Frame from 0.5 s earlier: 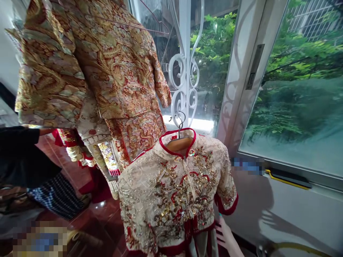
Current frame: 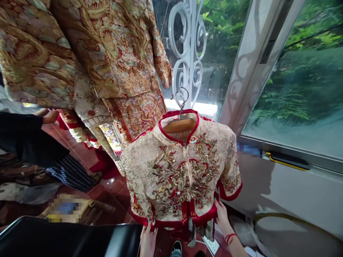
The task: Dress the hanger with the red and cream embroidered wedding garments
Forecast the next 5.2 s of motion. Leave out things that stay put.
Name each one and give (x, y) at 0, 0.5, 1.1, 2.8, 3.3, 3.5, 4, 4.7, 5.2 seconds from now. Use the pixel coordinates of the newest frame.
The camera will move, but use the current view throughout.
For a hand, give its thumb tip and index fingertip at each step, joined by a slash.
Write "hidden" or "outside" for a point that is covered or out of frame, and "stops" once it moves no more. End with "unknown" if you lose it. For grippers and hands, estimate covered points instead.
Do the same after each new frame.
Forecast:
cream embroidered jacket with red trim: (183, 173) (183, 167) (181, 168) (182, 163) (182, 168) (183, 173) (181, 165) (180, 167) (179, 169)
left hand: (150, 223)/(149, 225) (132, 209)/(126, 208) (123, 140)/(127, 139) (152, 204)/(151, 206) (155, 213)/(152, 216) (156, 218)/(153, 222) (179, 198)/(176, 188) (128, 161)/(120, 152) (122, 150)/(124, 153)
right hand: (213, 198)/(213, 199) (247, 185)/(251, 183) (238, 141)/(233, 135) (236, 193)/(235, 192) unknown

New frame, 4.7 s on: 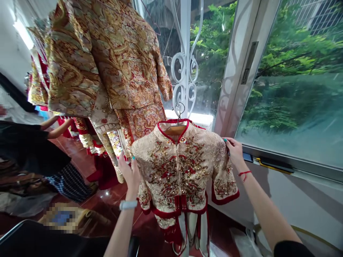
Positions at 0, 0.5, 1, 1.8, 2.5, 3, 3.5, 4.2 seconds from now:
left hand: (135, 161)/(129, 153) (130, 152)/(131, 155) (132, 151)/(136, 150) (137, 143)/(138, 146) (140, 141)/(140, 143) (133, 174)/(131, 171) (155, 207)/(158, 210) (165, 210)/(162, 202)
right hand: (225, 140)/(221, 140) (224, 144)/(222, 141) (227, 147)/(226, 148) (223, 137)/(223, 136) (219, 129)/(221, 133) (227, 159)/(225, 158) (209, 194)/(208, 201) (204, 196)/(206, 188)

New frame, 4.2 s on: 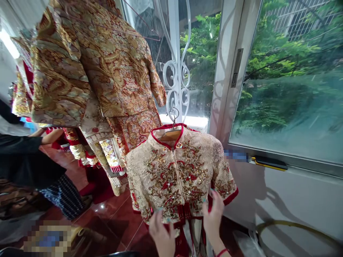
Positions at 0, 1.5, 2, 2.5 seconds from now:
left hand: (164, 218)/(161, 210) (140, 154)/(132, 145) (151, 215)/(149, 221) (153, 221)/(151, 225)
right hand: (203, 200)/(206, 191) (210, 144)/(210, 137) (207, 200)/(209, 205) (208, 204)/(212, 203)

